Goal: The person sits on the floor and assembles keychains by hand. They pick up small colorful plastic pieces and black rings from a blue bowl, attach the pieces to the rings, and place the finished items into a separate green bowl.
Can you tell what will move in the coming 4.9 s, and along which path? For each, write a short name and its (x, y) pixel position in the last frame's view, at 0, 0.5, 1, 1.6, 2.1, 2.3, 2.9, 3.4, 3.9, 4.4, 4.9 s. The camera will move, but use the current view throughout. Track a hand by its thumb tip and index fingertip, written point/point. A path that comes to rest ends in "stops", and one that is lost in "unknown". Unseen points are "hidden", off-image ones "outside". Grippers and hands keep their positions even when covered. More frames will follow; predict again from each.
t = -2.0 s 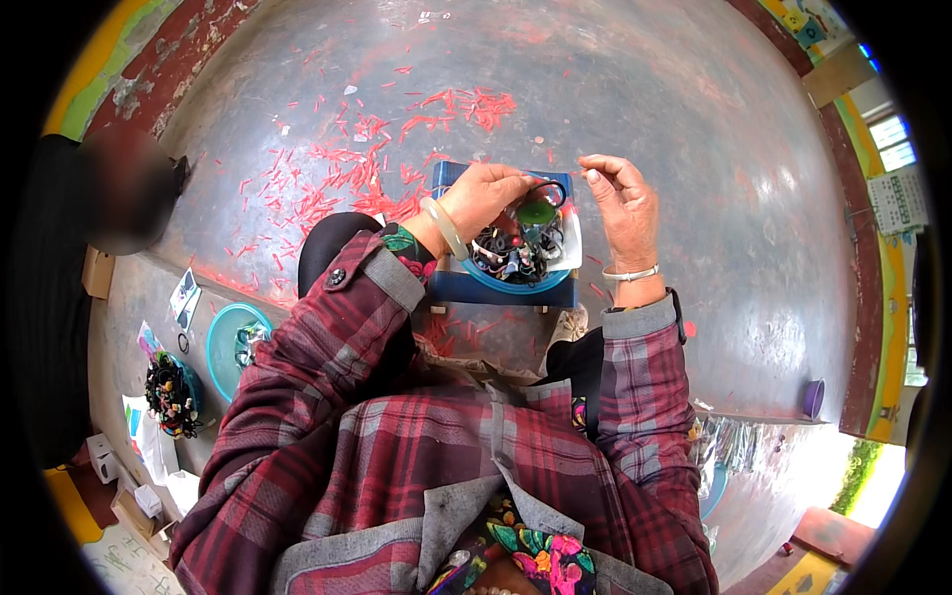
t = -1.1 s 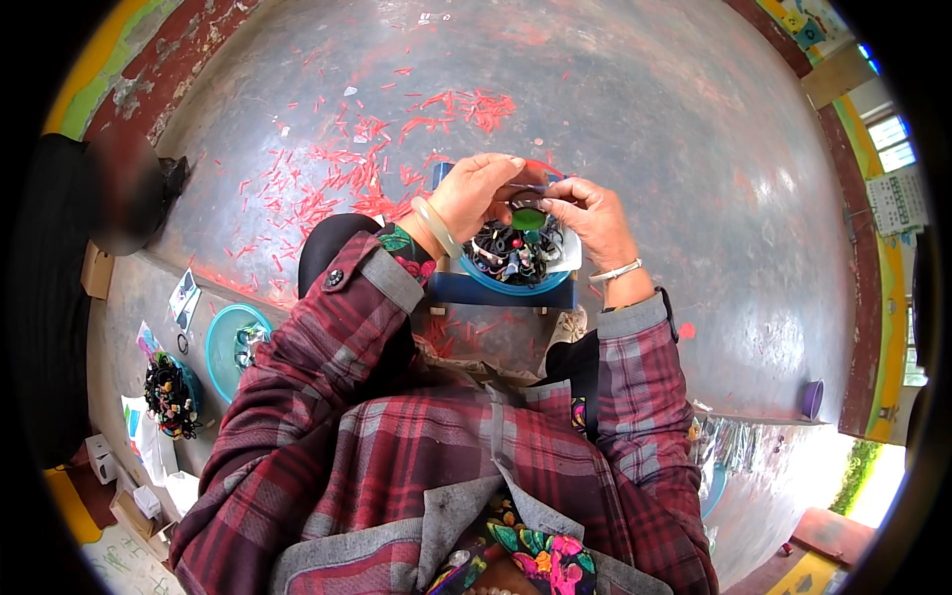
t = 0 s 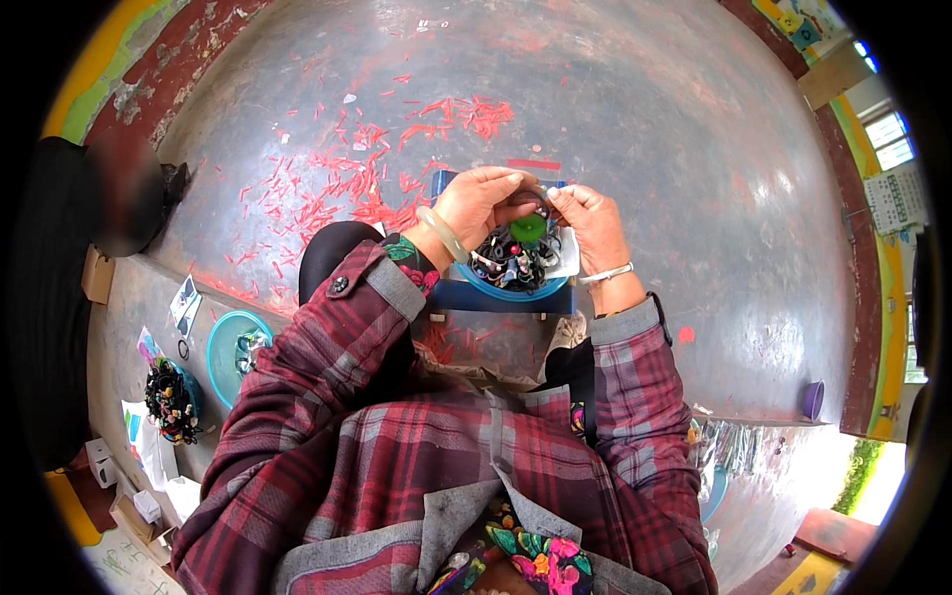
black hair tie with green disc: (528, 222) (521, 229) (527, 231) (527, 239) hidden hidden hidden hidden hidden (525, 231) (528, 241)
small clear plastic bag: (531, 201) (526, 213) (530, 221) (529, 226) hidden hidden hidden hidden hidden (531, 224) (530, 231)
left hand: (515, 175)/(534, 181) (522, 188)/(538, 190) (534, 207)/(544, 204) (529, 220)/(533, 207) (525, 221)/(529, 221) (524, 222)/(529, 222) (523, 225)/(528, 224) (521, 225)/(528, 225) (524, 223)/(527, 225) (529, 211)/(542, 210) (528, 223)/(531, 218)
right hand: (553, 191)/(546, 202) (557, 195)/(558, 184) (542, 204)/(542, 194) (540, 211)/(542, 202) (538, 214)/(544, 212) (540, 214)/(545, 213) (539, 218)/(542, 213) (538, 218)/(543, 214) (540, 215)/(543, 212) (545, 210)/(546, 204) (541, 217)/(544, 212)

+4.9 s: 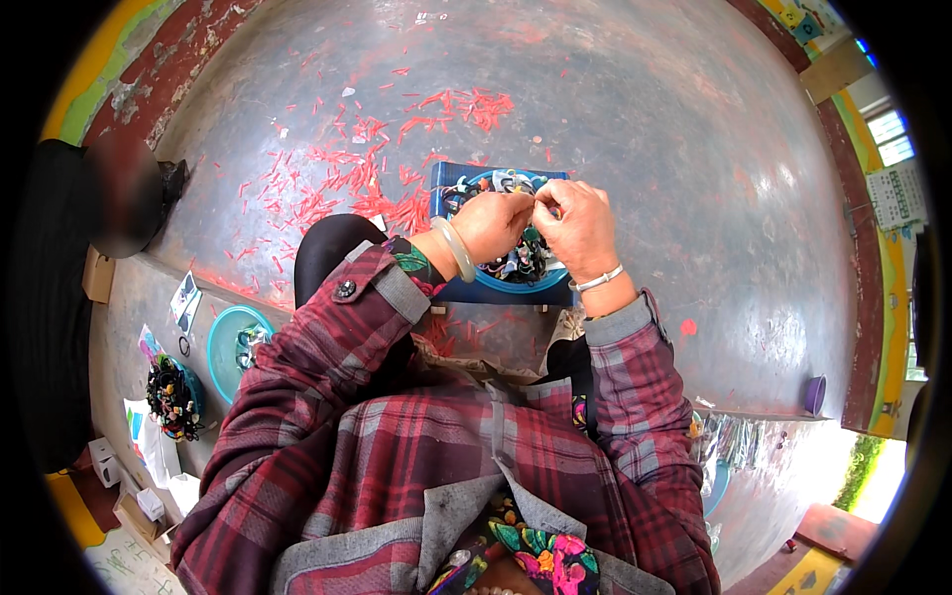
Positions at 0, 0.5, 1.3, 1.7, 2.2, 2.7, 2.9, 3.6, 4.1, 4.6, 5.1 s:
black hair tie with green disc: (528, 232) (526, 218) (502, 211) (499, 213) (506, 215) (509, 218) (522, 215) (529, 211) stops
small clear plastic bag: (530, 222) (532, 212) (507, 207) (504, 209) (511, 209) (514, 212) (525, 207) stops
red adhesive backing strip: hidden (555, 196) (636, 205) (648, 187) hidden hidden hidden hidden hidden hidden hidden
left hand: (528, 213)/(531, 209) (527, 202)/(538, 201) (504, 176)/(519, 178) (506, 178)/(522, 181) (509, 179)/(525, 182) (513, 180)/(531, 184) (511, 171)/(532, 174) (519, 173)/(530, 169) (521, 178)/(534, 181) (510, 171)/(534, 177) (518, 175)/(528, 178)
right hand: (541, 207)/(545, 203) (564, 192)/(563, 192) (647, 197)/(648, 201) (648, 201)/(657, 190) (667, 219)/(663, 206) (675, 194)/(667, 184) (607, 189)/(598, 177) (551, 185)/(549, 182) (549, 188)/(542, 180) (559, 196)/(543, 182) (557, 191)/(542, 177)

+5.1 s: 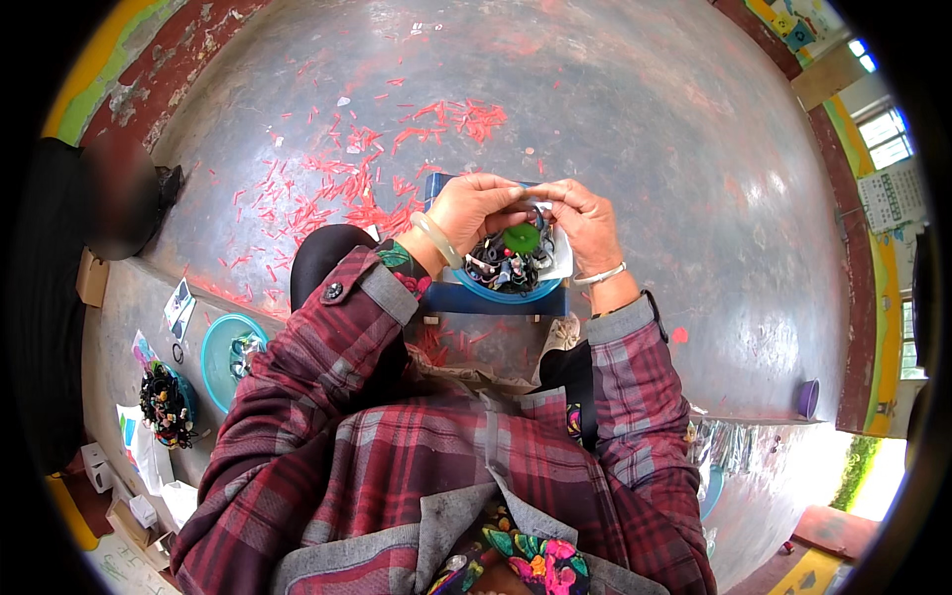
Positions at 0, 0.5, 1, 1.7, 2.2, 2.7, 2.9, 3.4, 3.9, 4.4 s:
black hair tie with green disc: (522, 231) (517, 222) (522, 227) (526, 231) (531, 228) (518, 215) (383, 152) (218, 360) (244, 346) (244, 346)
small clear plastic bag: (525, 223) (520, 216) (525, 219) (527, 223) (533, 221) (519, 210) (386, 146) (219, 360) (244, 346) (244, 346)
left hand: (513, 187)/(523, 190) (517, 185)/(523, 185) (512, 175)/(526, 187) (525, 196)/(530, 202) (519, 191)/(526, 201) (490, 181)/(496, 193) (322, 146)/(341, 150) (198, 352)/(205, 352) (200, 330)/(199, 328) (433, 152)/(452, 169)
right hand: (551, 203)/(536, 189) (536, 197)/(535, 191) (550, 188)/(541, 199) (543, 191)/(538, 200) (550, 186)/(545, 196) (564, 178)/(552, 192) (581, 177)/(567, 192) (556, 188)/(550, 204) (554, 193)/(550, 206) (570, 185)/(563, 198)

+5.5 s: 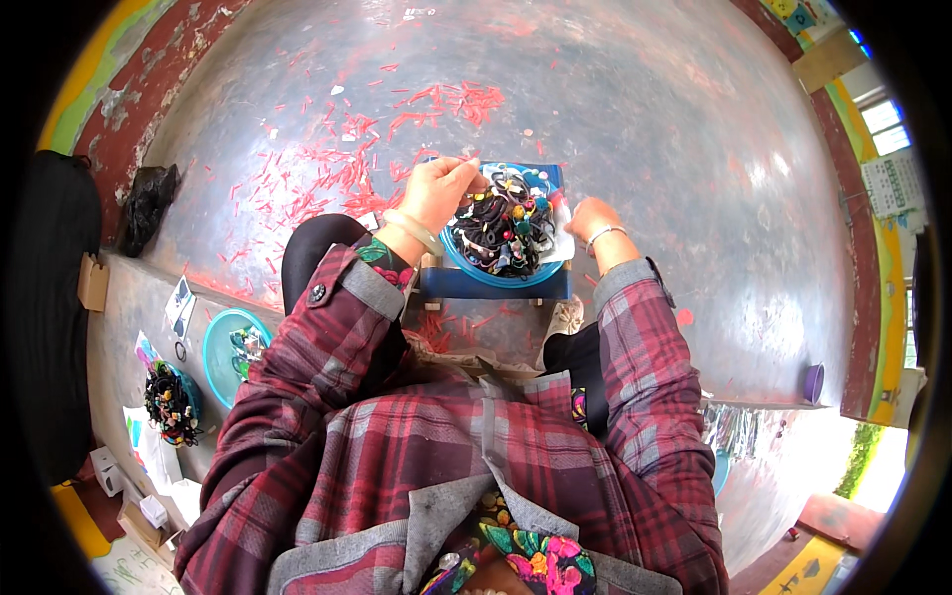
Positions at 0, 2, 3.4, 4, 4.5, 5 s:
small clear plastic bag: (561, 210) (517, 173) (519, 171) (522, 173) (509, 168) (513, 169)
left hand: (473, 159)/(479, 176) (508, 192)/(518, 194) (507, 190)/(508, 196) (507, 189)/(511, 191) (497, 179)/(496, 183) (499, 180)/(499, 182)
right hand: (568, 225)/(578, 224) (535, 186)/(529, 186) (522, 202)/(531, 201) (518, 206)/(534, 201) (516, 212)/(520, 207) (519, 208)/(524, 194)

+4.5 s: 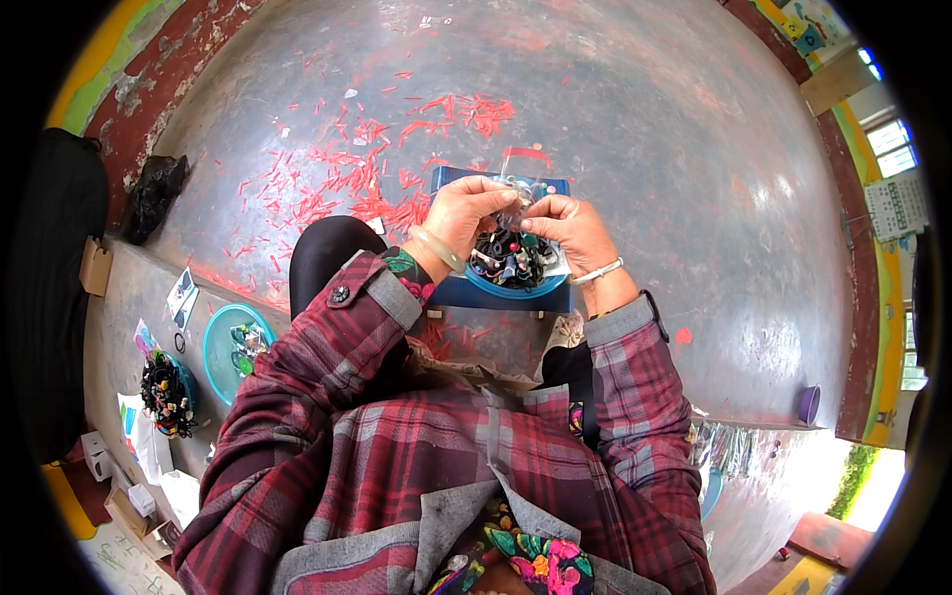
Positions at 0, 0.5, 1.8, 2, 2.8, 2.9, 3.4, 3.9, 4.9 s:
small clear plastic bag: (521, 181) (524, 182) (533, 195) (524, 196) (530, 200) (531, 199) (533, 204) (535, 206) (529, 200)
left hand: (508, 192)/(507, 195) (511, 192)/(510, 195) (513, 200)/(514, 196) (507, 192)/(515, 193) (509, 192)/(519, 189) (511, 195)/(521, 193) (519, 196)/(535, 195) (517, 195)/(539, 195) (507, 188)/(524, 185)
right hand: (525, 225)/(530, 220) (529, 221)/(534, 208) (561, 192)/(555, 192) (559, 191)/(547, 190) (559, 192)/(548, 192) (553, 198)/(542, 197) (550, 202)/(537, 207) (553, 200)/(534, 214) (562, 194)/(532, 199)

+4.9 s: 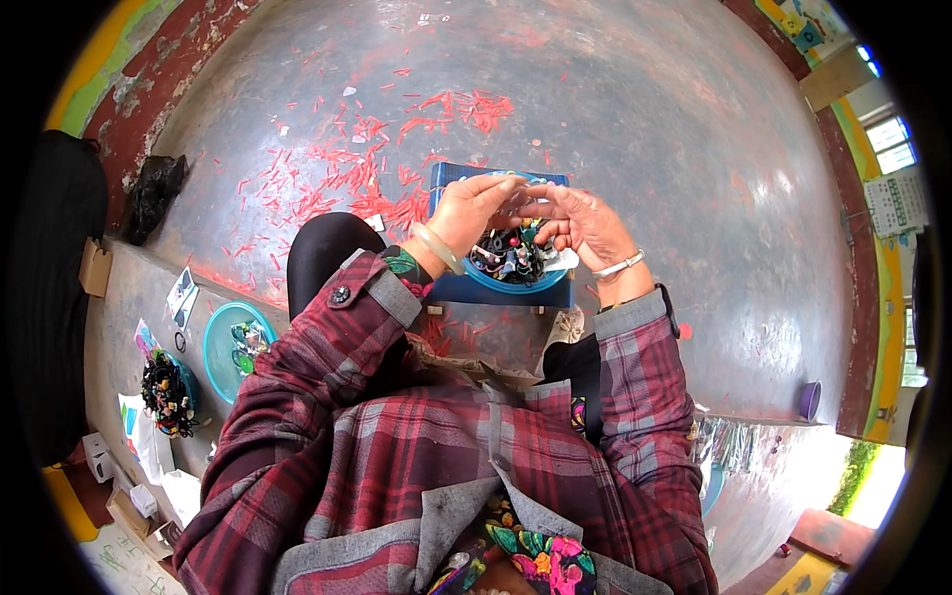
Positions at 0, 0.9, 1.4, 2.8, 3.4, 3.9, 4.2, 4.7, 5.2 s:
small clear plastic bag: (530, 195) (522, 197) (490, 114) (474, 117) (491, 130) (489, 132) (492, 134) (486, 130) (483, 128)
hair tie with yellow bead: hidden hidden hidden (544, 187) (561, 163) (542, 215) hidden hidden hidden
black hair tie with gray-white ornament: hidden hidden (515, 186) (515, 186) (515, 186) (515, 186) (515, 186) (525, 170) (558, 171)
left hand: (508, 182)/(524, 180) (516, 188)/(523, 183) (460, 95)/(472, 97) (460, 104)/(467, 111) (471, 113)/(477, 119) (472, 115)/(478, 120) (476, 118)/(481, 125) (469, 112)/(475, 118) (467, 115)/(475, 120)
right hand: (563, 188)/(533, 194) (536, 215)/(531, 208) (550, 195)/(545, 183) (548, 189)/(549, 190) (579, 181)/(576, 173) (554, 223)/(542, 217) (545, 191)/(547, 187) (536, 175)/(537, 175) (574, 169)/(568, 163)

